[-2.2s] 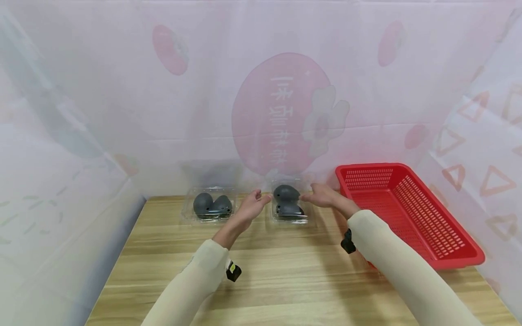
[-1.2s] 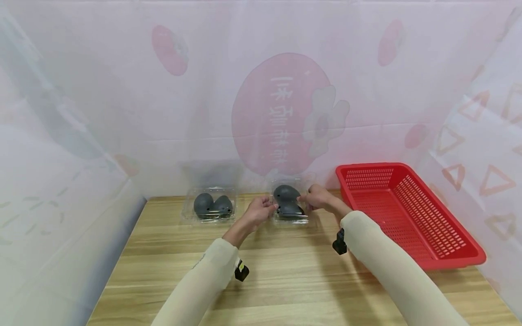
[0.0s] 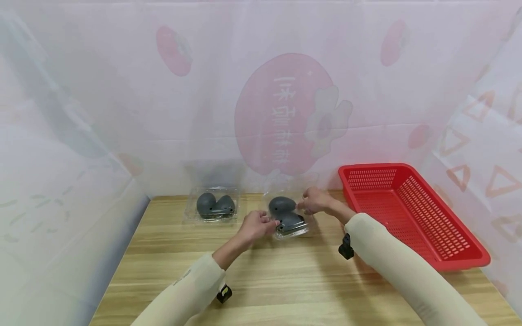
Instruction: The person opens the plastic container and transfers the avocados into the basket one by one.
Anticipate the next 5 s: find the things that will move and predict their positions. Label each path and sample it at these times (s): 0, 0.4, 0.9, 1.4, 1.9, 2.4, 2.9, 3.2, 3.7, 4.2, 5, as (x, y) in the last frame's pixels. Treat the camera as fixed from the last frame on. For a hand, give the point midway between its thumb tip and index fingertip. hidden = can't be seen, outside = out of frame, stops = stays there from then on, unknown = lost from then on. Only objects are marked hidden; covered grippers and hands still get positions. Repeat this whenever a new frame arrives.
left hand: (265, 217) (264, 222) (257, 216) (257, 194) (264, 189) (266, 196) (260, 203) (257, 205) (256, 217) (253, 224) (252, 228)
right hand: (293, 203) (291, 205) (293, 205) (299, 211) (300, 221) (298, 223) (298, 220) (298, 216) (297, 207) (291, 205) (289, 203)

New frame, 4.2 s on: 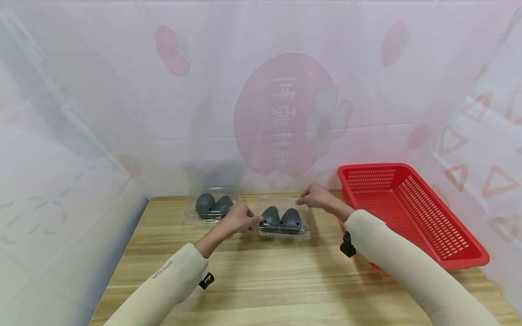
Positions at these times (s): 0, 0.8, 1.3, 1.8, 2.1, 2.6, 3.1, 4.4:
left hand: (253, 224) (252, 229) (249, 228) (261, 208) (273, 207) (288, 218) (297, 227) (301, 231)
right hand: (291, 205) (289, 203) (291, 202) (298, 200) (298, 206) (303, 212) (309, 221) (306, 236)

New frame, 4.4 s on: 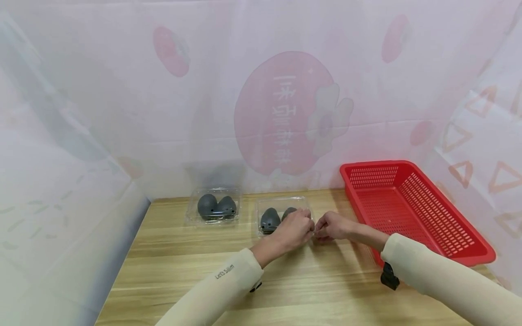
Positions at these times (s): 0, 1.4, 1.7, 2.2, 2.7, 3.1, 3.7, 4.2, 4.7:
left hand: (303, 231) (305, 231) (304, 231) (304, 231) (305, 229) (306, 229) (300, 223) (273, 211) (253, 219)
right hand: (309, 236) (305, 233) (305, 234) (305, 235) (306, 234) (305, 234) (308, 233) (314, 213) (297, 209)

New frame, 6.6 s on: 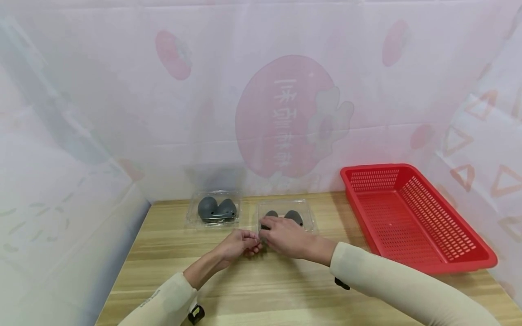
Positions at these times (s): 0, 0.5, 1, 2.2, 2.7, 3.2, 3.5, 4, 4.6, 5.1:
left hand: (253, 242) (253, 242) (252, 242) (252, 240) (252, 241) (251, 239) (251, 229) (255, 220) unknown
right hand: (255, 238) (256, 238) (257, 238) (259, 229) (266, 230) (269, 225) (271, 219) (275, 211) (278, 201) (284, 187)

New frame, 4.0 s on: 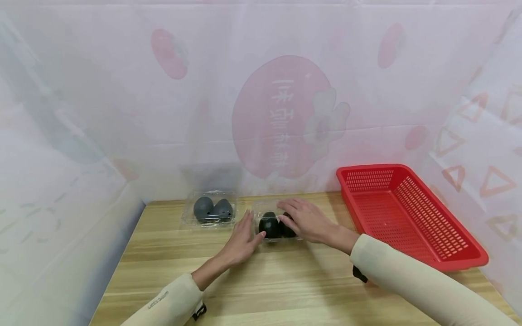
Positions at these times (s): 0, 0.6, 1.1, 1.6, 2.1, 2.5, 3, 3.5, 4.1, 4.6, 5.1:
dark green avocado: (288, 226) (288, 226) (288, 226) (288, 226) (289, 225) (288, 227) (288, 232) (288, 235) (290, 238) stops
right hand: (271, 211) (274, 201) (280, 187) (287, 174) (290, 174) (290, 173) (289, 174) (289, 178) (292, 189) (290, 200) (292, 206)

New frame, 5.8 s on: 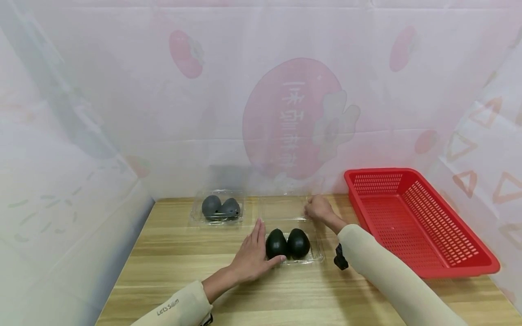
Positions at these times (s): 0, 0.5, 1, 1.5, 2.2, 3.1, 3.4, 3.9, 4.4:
right hand: (303, 209) (301, 209) (296, 200) (290, 200) (286, 221) (288, 239) (288, 241) (286, 244) (284, 246)

